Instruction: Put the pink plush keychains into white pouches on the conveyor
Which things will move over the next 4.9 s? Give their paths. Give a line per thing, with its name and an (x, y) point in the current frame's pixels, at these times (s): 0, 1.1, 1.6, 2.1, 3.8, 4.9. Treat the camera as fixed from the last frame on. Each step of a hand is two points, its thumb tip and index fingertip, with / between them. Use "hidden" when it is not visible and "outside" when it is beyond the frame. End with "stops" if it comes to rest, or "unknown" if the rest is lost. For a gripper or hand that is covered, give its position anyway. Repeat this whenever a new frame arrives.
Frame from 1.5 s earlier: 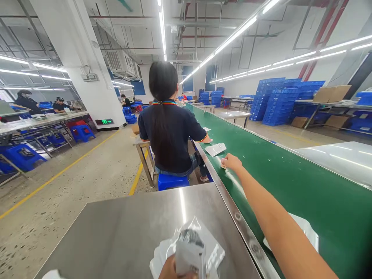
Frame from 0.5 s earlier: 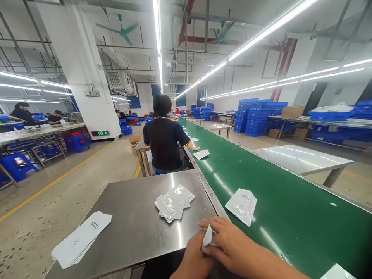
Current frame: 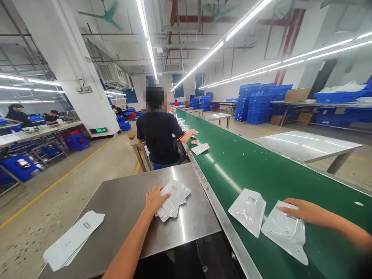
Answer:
white pouch: (174, 195) (180, 211) (173, 223) (166, 234) (256, 202) hidden
pink plush keychain: (195, 142) (195, 142) (198, 147) (176, 158) hidden hidden
white pouch: hidden hidden hidden hidden (198, 147) (207, 145)
left hand: (169, 193)/(164, 189) (175, 195)/(180, 202) unknown
right hand: (280, 202)/(285, 204) (175, 173)/(175, 175) (200, 143)/(200, 147) (178, 151)/(180, 156) (241, 171)/(244, 172) (201, 144)/(201, 144)

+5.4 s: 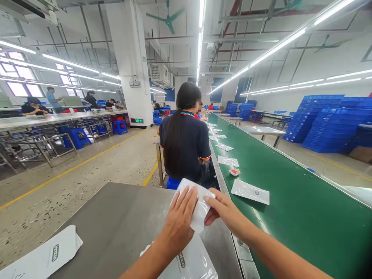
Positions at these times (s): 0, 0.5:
white pouch: (196, 203) (161, 212)
left hand: (192, 214)/(198, 192) (168, 213)/(161, 227)
right hand: (204, 194)/(202, 202) (231, 173)/(232, 170)

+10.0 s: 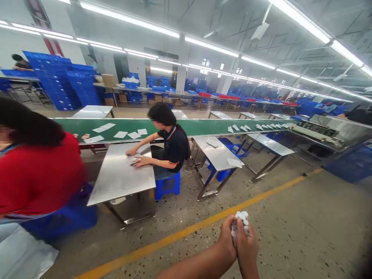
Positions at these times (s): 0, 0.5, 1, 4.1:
handful of small white discs: (241, 222) (249, 165) (232, 152) (226, 153)
left hand: (236, 215)/(242, 219) (253, 160)/(252, 160) (233, 146)/(233, 147) (256, 135)/(259, 135)
right hand: (240, 220)/(241, 219) (254, 160)/(251, 162) (233, 147)/(231, 151) (234, 145)/(232, 146)

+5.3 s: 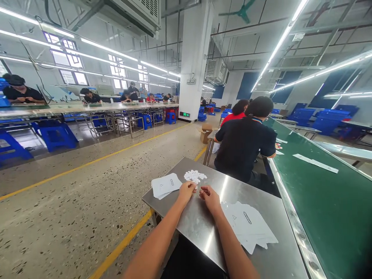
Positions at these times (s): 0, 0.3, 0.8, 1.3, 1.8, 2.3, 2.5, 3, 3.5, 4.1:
left hand: (197, 184)/(197, 187) (196, 187)/(198, 192) (189, 189)/(193, 188) (188, 187)/(191, 183) (190, 188)/(195, 185) (192, 188)/(195, 183) (195, 189)/(198, 184) (193, 185)/(194, 187) (194, 186)/(195, 189) (194, 188)/(196, 191)
right hand: (201, 189)/(200, 189) (199, 191)/(196, 191) (198, 191)/(197, 195) (195, 185)/(195, 186) (197, 188)/(196, 191) (201, 188)/(199, 189) (201, 190)/(200, 190) (201, 187)/(200, 187) (198, 185)/(197, 184) (198, 185)/(199, 190)

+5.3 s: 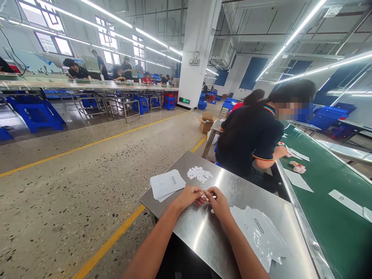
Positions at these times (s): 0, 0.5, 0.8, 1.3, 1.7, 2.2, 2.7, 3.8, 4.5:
white pouch: (368, 214) (368, 214) (368, 214) (368, 214) (368, 214) (368, 214) (368, 214) outside hidden
left hand: (206, 192)/(206, 198) (198, 188)/(199, 191) (198, 189)/(199, 192) (196, 180)/(196, 186) (195, 182)/(195, 185) (195, 191)/(199, 188) (200, 195)/(203, 188) (310, 257)/(323, 248) outside
right hand: (206, 191)/(207, 195) (208, 190)/(206, 194) (213, 177)/(212, 176) (199, 188)/(198, 190) (202, 189)/(200, 193) (208, 197)/(207, 197) (274, 215)/(268, 208) outside outside

